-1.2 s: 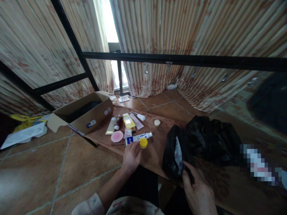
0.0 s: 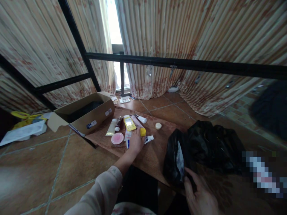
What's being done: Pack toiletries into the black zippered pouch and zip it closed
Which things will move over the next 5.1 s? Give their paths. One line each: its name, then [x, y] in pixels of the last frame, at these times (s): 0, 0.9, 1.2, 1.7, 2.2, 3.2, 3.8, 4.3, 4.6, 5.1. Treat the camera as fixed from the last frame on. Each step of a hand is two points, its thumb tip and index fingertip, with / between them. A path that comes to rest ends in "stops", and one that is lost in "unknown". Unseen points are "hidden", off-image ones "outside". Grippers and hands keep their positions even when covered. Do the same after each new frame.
blue and white toothpaste tube: [143, 140] [145, 145] [146, 147] [141, 143] [138, 146] stops
small gold and black roller bottle: [134, 134] [134, 134] [134, 134] [134, 134] [135, 135] [137, 136] [150, 159] [155, 155] stops
gold bottle cap: hidden hidden hidden hidden hidden hidden [150, 151] [156, 149] stops
left hand: [143, 137]/[141, 128] [142, 149]/[142, 140] [143, 151]/[144, 145] [138, 147]/[140, 144] [136, 137]/[134, 133] [136, 139]/[135, 138] [151, 161]/[151, 154] [155, 157]/[156, 154] stops

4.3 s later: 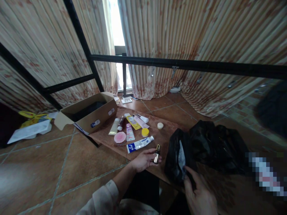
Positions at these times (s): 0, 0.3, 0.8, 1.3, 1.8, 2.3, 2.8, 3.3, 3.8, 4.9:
small gold and black roller bottle: [157, 154] [155, 152] [156, 153] [157, 154] [156, 153] [157, 154] [157, 154] [157, 153] [157, 154] [173, 156]
gold bottle cap: [158, 148] [156, 146] [157, 146] [158, 147] [157, 147] [157, 147] [157, 147] [157, 147] [157, 147] [169, 145]
black zippered pouch: [180, 156] [180, 156] [180, 156] [180, 157] [180, 156] [181, 156] [181, 156] [181, 155] [181, 156] [188, 155]
left hand: [157, 155]/[158, 152] [155, 153]/[156, 151] [155, 154]/[156, 151] [156, 155]/[157, 152] [157, 155]/[157, 152] [157, 154]/[157, 152] [157, 154]/[157, 152] [157, 154]/[157, 152] [157, 154]/[157, 152] [171, 158]/[174, 151]

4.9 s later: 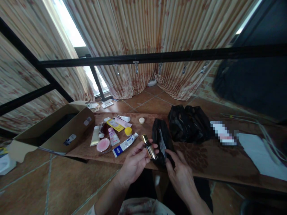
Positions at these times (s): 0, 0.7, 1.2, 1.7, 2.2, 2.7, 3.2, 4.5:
small gold and black roller bottle: [149, 148] [153, 152] [158, 154] [163, 159] [163, 157] stops
gold bottle cap: [145, 139] [151, 142] [160, 147] [170, 158] [174, 159] stops
left hand: [148, 150]/[151, 142] [151, 152]/[155, 141] [163, 164]/[161, 150] [160, 164]/[164, 152] [157, 160]/[154, 145] [156, 161]/[153, 145] [157, 162]/[154, 146] [157, 161]/[155, 146]
right hand: [169, 159]/[165, 151] [170, 160]/[166, 153] [170, 161]/[167, 152] [168, 164]/[168, 153] [174, 164]/[173, 151] [172, 164]/[172, 151] [173, 162]/[172, 151] [177, 158]/[172, 170]

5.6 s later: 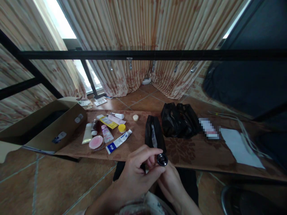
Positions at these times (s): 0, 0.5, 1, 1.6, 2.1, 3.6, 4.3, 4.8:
small gold and black roller bottle: [162, 160] [155, 159] [155, 153] [155, 155] [153, 157] [149, 162] [148, 159] [149, 158]
left hand: [161, 167]/[164, 154] [153, 166]/[157, 153] [146, 157]/[146, 146] [148, 157]/[151, 152] [145, 150]/[151, 161] [147, 153]/[150, 168] [144, 152]/[148, 164] [142, 150]/[146, 161]
right hand: [157, 155]/[155, 163] [165, 151]/[156, 157] [168, 152]/[163, 149] [166, 153]/[162, 151] [162, 160]/[156, 151] [169, 162]/[166, 151] [165, 161]/[163, 151] [163, 163]/[160, 154]

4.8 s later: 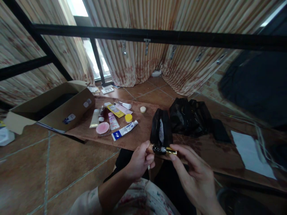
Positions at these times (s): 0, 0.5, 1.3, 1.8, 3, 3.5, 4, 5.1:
small gold and black roller bottle: [155, 149] [155, 149] [155, 150] [160, 168] [161, 151] [163, 154] [163, 152] [164, 152]
gold bottle cap: [172, 151] [172, 151] [173, 151] [182, 153] [177, 154] [173, 156] stops
left hand: [149, 141]/[152, 152] [149, 141]/[150, 152] [149, 141]/[150, 153] [150, 145]/[158, 168] [150, 141]/[151, 155] [155, 146]/[156, 153] [154, 148]/[156, 150] [157, 151]/[158, 149]
right hand: [172, 157]/[170, 148] [174, 157]/[171, 148] [173, 157]/[171, 147] [182, 159]/[183, 148] [178, 162]/[179, 150] [176, 157]/[176, 163] [178, 158]/[176, 144] [180, 154]/[173, 154]

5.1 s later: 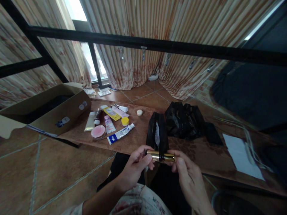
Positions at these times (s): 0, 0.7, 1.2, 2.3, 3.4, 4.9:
small gold and black roller bottle: [160, 156] [157, 156] [161, 155] [162, 163] [156, 138] hidden
gold bottle cap: [169, 158] [166, 157] [170, 156] [171, 164] [157, 137] hidden
left hand: [153, 155]/[154, 152] [148, 160]/[151, 151] [151, 158]/[153, 147] [149, 141]/[149, 133] [149, 149]/[150, 146] [150, 159]/[149, 136]
right hand: [175, 158]/[168, 158] [168, 153]/[162, 154] [176, 153]/[167, 155] [171, 164]/[167, 156] [160, 140]/[154, 135] [172, 140]/[169, 138]

